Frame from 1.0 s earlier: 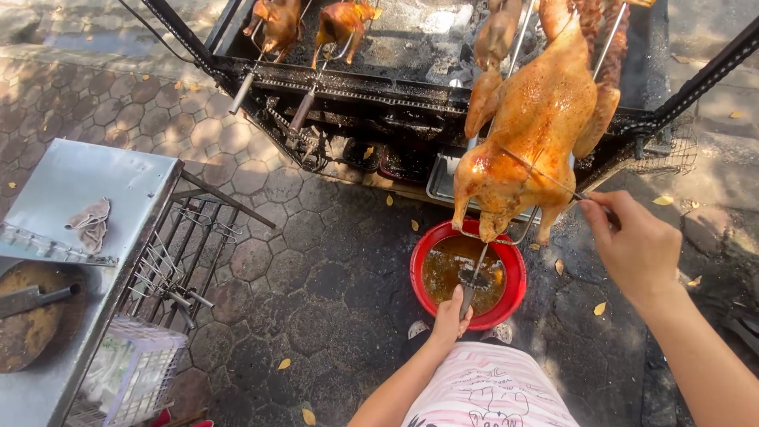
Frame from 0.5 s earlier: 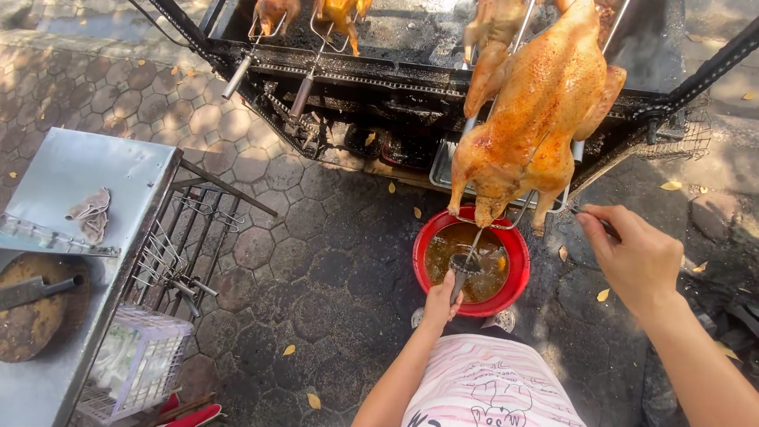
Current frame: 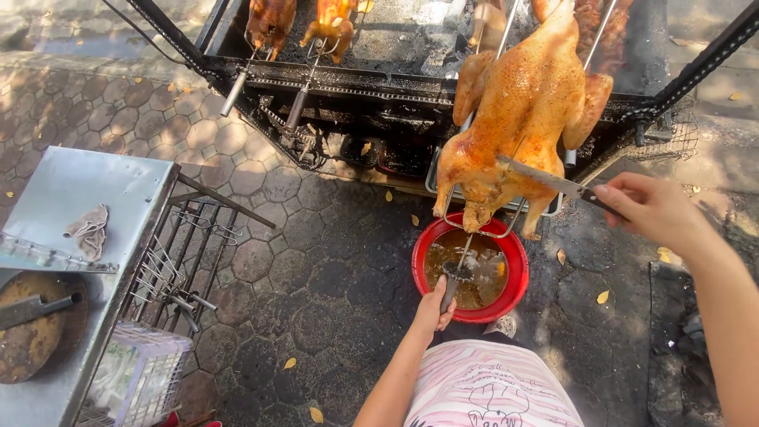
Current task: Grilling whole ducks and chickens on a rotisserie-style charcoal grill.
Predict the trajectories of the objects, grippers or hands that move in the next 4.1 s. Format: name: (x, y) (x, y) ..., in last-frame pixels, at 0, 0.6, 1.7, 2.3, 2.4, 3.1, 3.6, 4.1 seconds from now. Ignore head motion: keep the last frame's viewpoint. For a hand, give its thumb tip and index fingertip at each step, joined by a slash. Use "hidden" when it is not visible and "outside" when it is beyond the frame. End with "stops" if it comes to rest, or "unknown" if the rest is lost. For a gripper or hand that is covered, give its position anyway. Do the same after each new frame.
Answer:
large golden duck on a spit: (524, 113) (518, 115) (478, 150) (467, 175) (473, 176) (518, 131) (556, 135) (517, 131)
small knife with dark handle: (560, 185) outside (742, 144) (694, 138) (690, 155) stops
left hand: (441, 278)/(449, 311) (443, 280)/(453, 312) (448, 288)/(462, 314) (450, 300)/(469, 323) (449, 301)/(467, 325) (451, 285)/(478, 294) (444, 295)/(456, 297) (441, 253)/(450, 253)
right hand: (608, 183)/(610, 197) (644, 24)/(658, 25) (700, 188)/(711, 182) (688, 164)/(696, 162) (667, 193)/(673, 188) (461, 304)/(464, 297) (498, 308)/(495, 325) (509, 305)/(509, 310)

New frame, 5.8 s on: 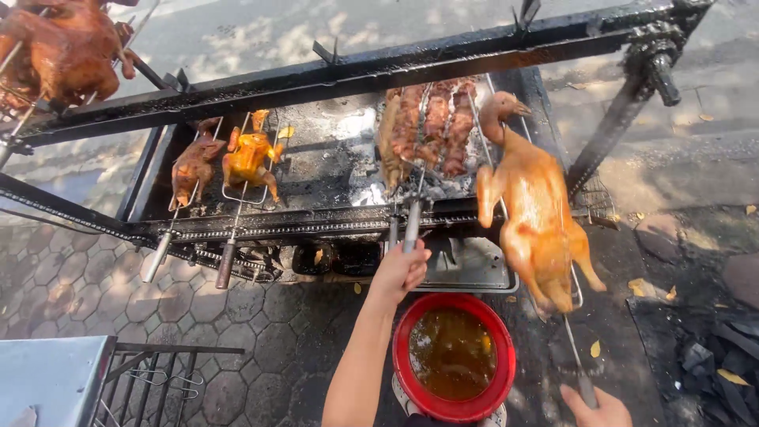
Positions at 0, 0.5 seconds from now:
large golden duck on a spit: (533, 202) (485, 127)
spit rack of reddish meat strips: (431, 126) (311, 159)
left hand: (426, 251)/(419, 248) (327, 326)/(316, 321)
right hand: (567, 391)/(573, 399) (495, 232)/(509, 247)

